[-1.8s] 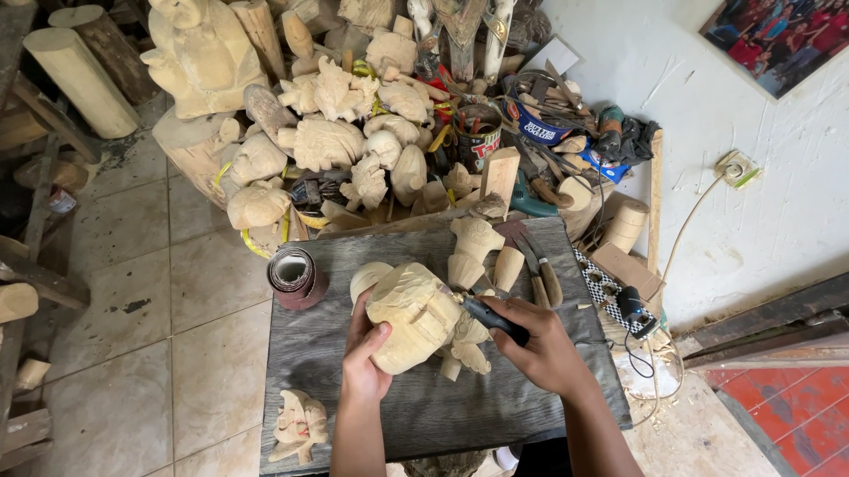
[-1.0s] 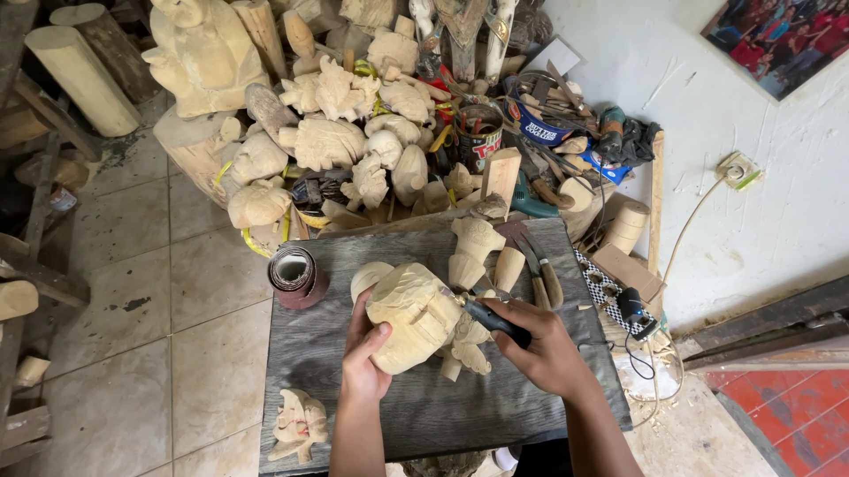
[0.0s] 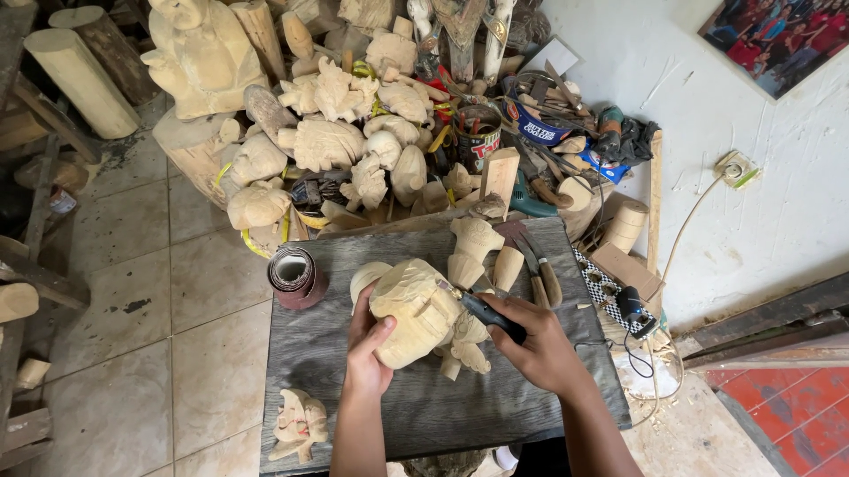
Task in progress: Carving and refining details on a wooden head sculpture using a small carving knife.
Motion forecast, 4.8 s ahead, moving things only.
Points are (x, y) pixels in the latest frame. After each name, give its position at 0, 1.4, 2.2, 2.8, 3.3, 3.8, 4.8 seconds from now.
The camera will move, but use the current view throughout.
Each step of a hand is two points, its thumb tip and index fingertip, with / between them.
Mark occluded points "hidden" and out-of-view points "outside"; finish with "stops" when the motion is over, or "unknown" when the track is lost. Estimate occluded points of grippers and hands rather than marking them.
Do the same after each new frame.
rough-carved wooden head: (415, 311) (419, 298) (421, 297) (423, 296) (429, 297) (435, 300) (437, 300)
left hand: (391, 323)/(385, 281) (406, 306)/(387, 266) (414, 302)/(392, 261) (418, 301)/(395, 259) (421, 304)/(400, 262) (430, 306)/(407, 263) (431, 309)/(411, 264)

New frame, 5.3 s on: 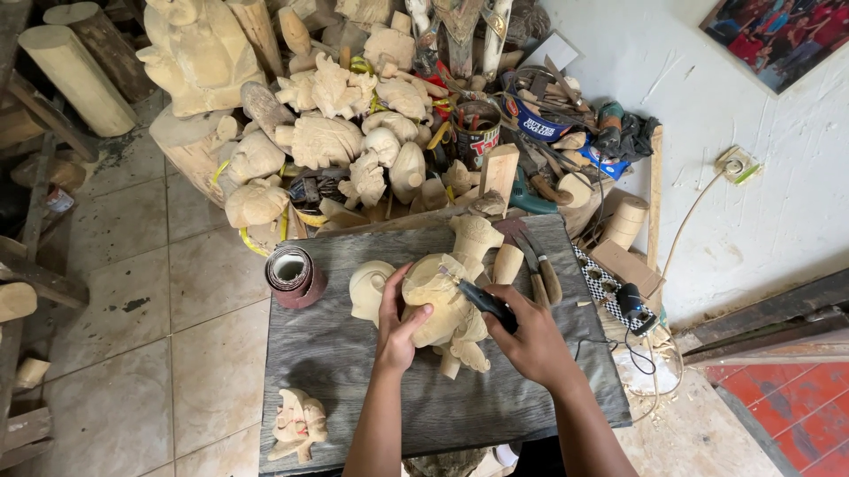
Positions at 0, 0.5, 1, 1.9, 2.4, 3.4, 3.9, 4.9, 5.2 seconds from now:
small black-handled carving tool: (482, 299) (495, 292) (502, 300) (506, 306) (506, 307) (501, 301) stops
right hand: (490, 319)/(481, 294) (498, 308)/(495, 285) (507, 317)/(500, 294) (510, 322)/(502, 300) (508, 323)/(502, 300) (505, 317)/(499, 296) (505, 315)/(498, 293) (498, 313)/(493, 292) (499, 320)/(496, 298)

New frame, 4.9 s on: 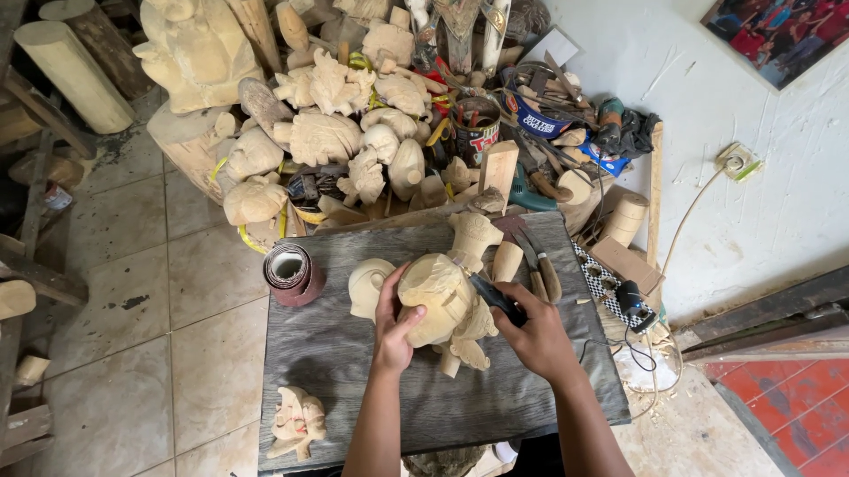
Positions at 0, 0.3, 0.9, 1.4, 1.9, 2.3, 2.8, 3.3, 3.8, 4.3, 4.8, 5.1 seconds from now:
small black-handled carving tool: (492, 295) (494, 299) (493, 303) (494, 312) (493, 314) (490, 314) (485, 310) (487, 312) (489, 313) (491, 314) (485, 310) (485, 310)
left hand: (424, 311)/(406, 263) (420, 306)/(402, 261) (401, 301)/(392, 266) stops
right hand: (497, 312)/(492, 291) (498, 318)/(494, 297) (501, 318)/(494, 298) (500, 325)/(490, 305) (499, 326)/(487, 304) (497, 329)/(485, 305) stops

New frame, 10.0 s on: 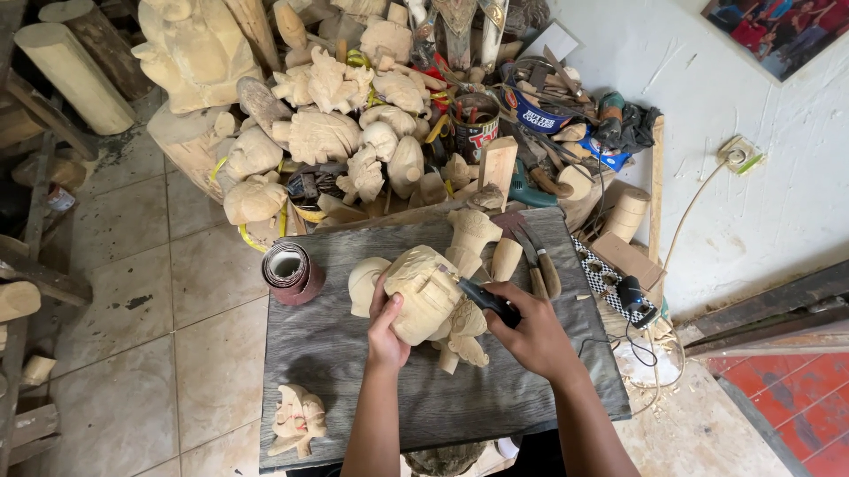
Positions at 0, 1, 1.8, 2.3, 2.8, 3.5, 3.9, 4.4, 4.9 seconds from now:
left hand: (399, 296)/(391, 263) (398, 296)/(391, 263) (399, 297)/(391, 264) (399, 295)/(391, 262) (399, 299)/(390, 265) (438, 325)/(384, 261) (445, 320)/(377, 265) stops

